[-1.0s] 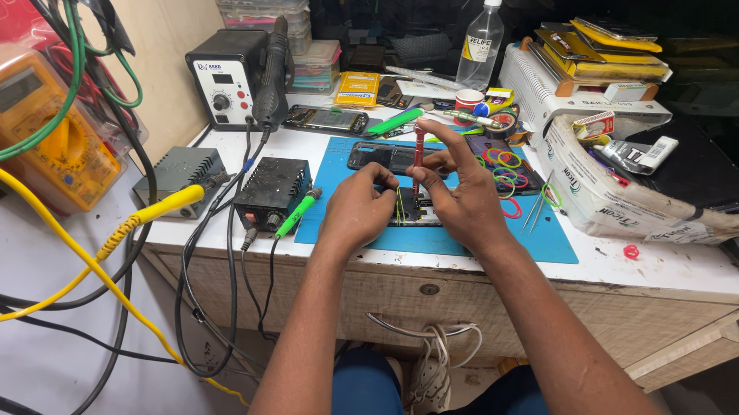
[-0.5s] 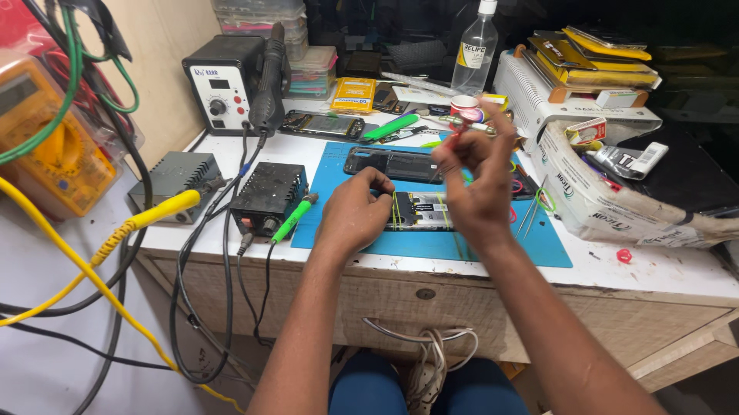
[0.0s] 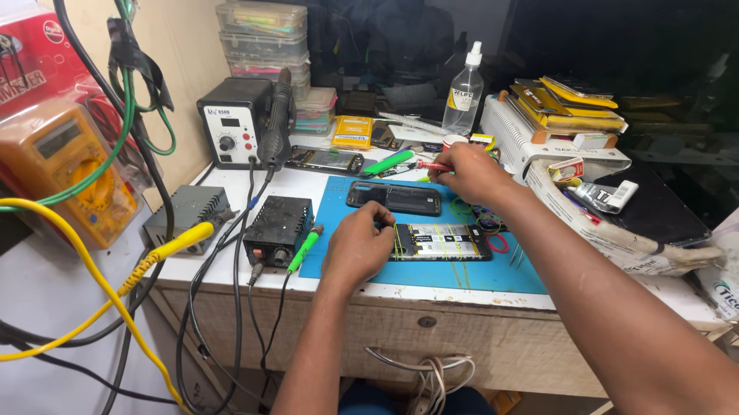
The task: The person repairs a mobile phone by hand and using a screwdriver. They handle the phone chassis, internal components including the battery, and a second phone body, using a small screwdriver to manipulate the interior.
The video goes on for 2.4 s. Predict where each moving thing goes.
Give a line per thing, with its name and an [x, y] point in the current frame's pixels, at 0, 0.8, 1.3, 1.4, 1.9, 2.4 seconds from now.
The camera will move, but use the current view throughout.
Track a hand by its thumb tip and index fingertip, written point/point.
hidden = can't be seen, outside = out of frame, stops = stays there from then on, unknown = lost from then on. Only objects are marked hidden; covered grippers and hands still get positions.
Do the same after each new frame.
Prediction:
small red screwdriver: [438, 167] [427, 177] [419, 183] [413, 194] [420, 202] [407, 195]
right hand: [438, 179]/[437, 176] [429, 187]/[436, 178] [420, 193]/[425, 189] [415, 204]/[421, 198] [419, 210]/[418, 204] [405, 205]/[409, 199]

